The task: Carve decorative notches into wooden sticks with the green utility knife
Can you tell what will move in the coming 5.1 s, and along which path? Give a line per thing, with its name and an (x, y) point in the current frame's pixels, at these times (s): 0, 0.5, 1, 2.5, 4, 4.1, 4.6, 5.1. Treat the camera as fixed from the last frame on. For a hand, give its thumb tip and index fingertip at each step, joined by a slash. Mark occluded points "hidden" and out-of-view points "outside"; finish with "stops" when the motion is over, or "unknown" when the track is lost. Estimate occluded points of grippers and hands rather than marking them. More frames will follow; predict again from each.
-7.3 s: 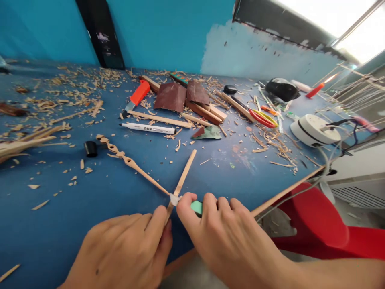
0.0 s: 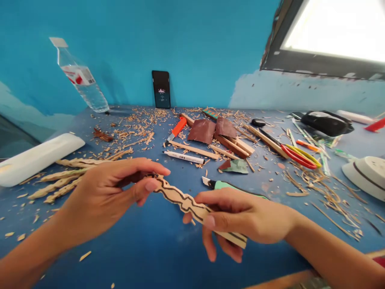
flat wooden stick with black drawn pattern: (196, 209) (186, 198) (186, 201) (143, 179) (145, 178) (145, 178) (144, 180) (157, 191)
left hand: (161, 180)/(169, 177) (154, 178)/(168, 170) (154, 178)/(162, 167) (136, 156)/(147, 142) (139, 166)/(152, 154) (139, 167)/(152, 155) (137, 167)/(147, 155) (142, 182)/(148, 165)
right hand: (200, 220)/(190, 227) (192, 196)/(186, 222) (190, 198)/(183, 230) outside/(158, 271) (191, 223)/(193, 235) (189, 224)/(191, 231) (192, 211)/(192, 213) (184, 233)/(191, 235)

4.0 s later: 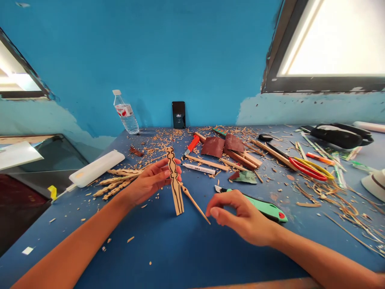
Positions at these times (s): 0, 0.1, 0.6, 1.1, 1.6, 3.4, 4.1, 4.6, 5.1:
green utility knife: (256, 204) (256, 204) (256, 204) (256, 204) hidden (235, 231) (244, 233) (239, 239) (238, 226)
flat wooden stick with black drawn pattern: (175, 180) (175, 179) (175, 181) (185, 187) (184, 203) (203, 213) hidden hidden (202, 214)
left hand: (172, 171)/(179, 163) (172, 171)/(178, 164) (171, 171)/(177, 163) (177, 179)/(180, 169) (185, 187)/(205, 195) (220, 221)/(208, 215) unknown
right hand: (209, 210)/(210, 223) (207, 214)/(209, 222) (209, 209)/(209, 212) (204, 220)/(209, 224) (222, 185)/(218, 189) (234, 245)/(230, 214) (252, 255)/(229, 214) (241, 255)/(231, 215) (237, 237)/(235, 207)

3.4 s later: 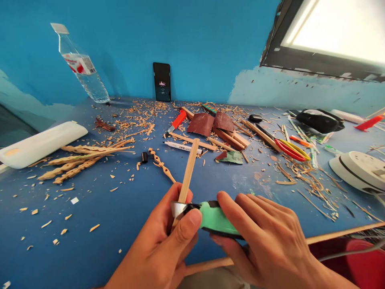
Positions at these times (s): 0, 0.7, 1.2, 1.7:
green utility knife: (218, 218) (231, 227) (222, 231) (223, 215)
right hand: (216, 234)/(214, 200) (241, 258)/(213, 203) (224, 250)/(215, 203) (221, 228)/(221, 193)

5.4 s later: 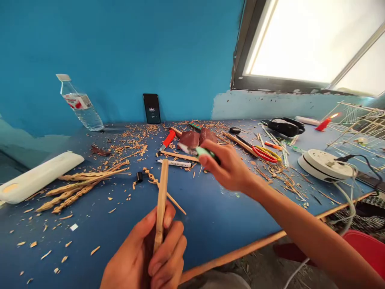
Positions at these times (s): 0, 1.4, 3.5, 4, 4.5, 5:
green utility knife: (205, 153) (183, 192) (176, 193) (166, 157) (185, 121) (185, 164)
flat wooden stick with black drawn pattern: (160, 221) (161, 191) (155, 189) (150, 182) (138, 185) (129, 207)
left hand: (156, 209)/(167, 223) (177, 182)/(168, 182) (173, 184)/(164, 185) (167, 151)/(157, 161) (158, 158)/(150, 163) (140, 178)/(155, 189)
right hand: (197, 157)/(206, 163) (179, 200)/(181, 183) (168, 202)/(173, 185) (164, 162)/(170, 158) (180, 122)/(183, 125) (175, 174)/(178, 168)

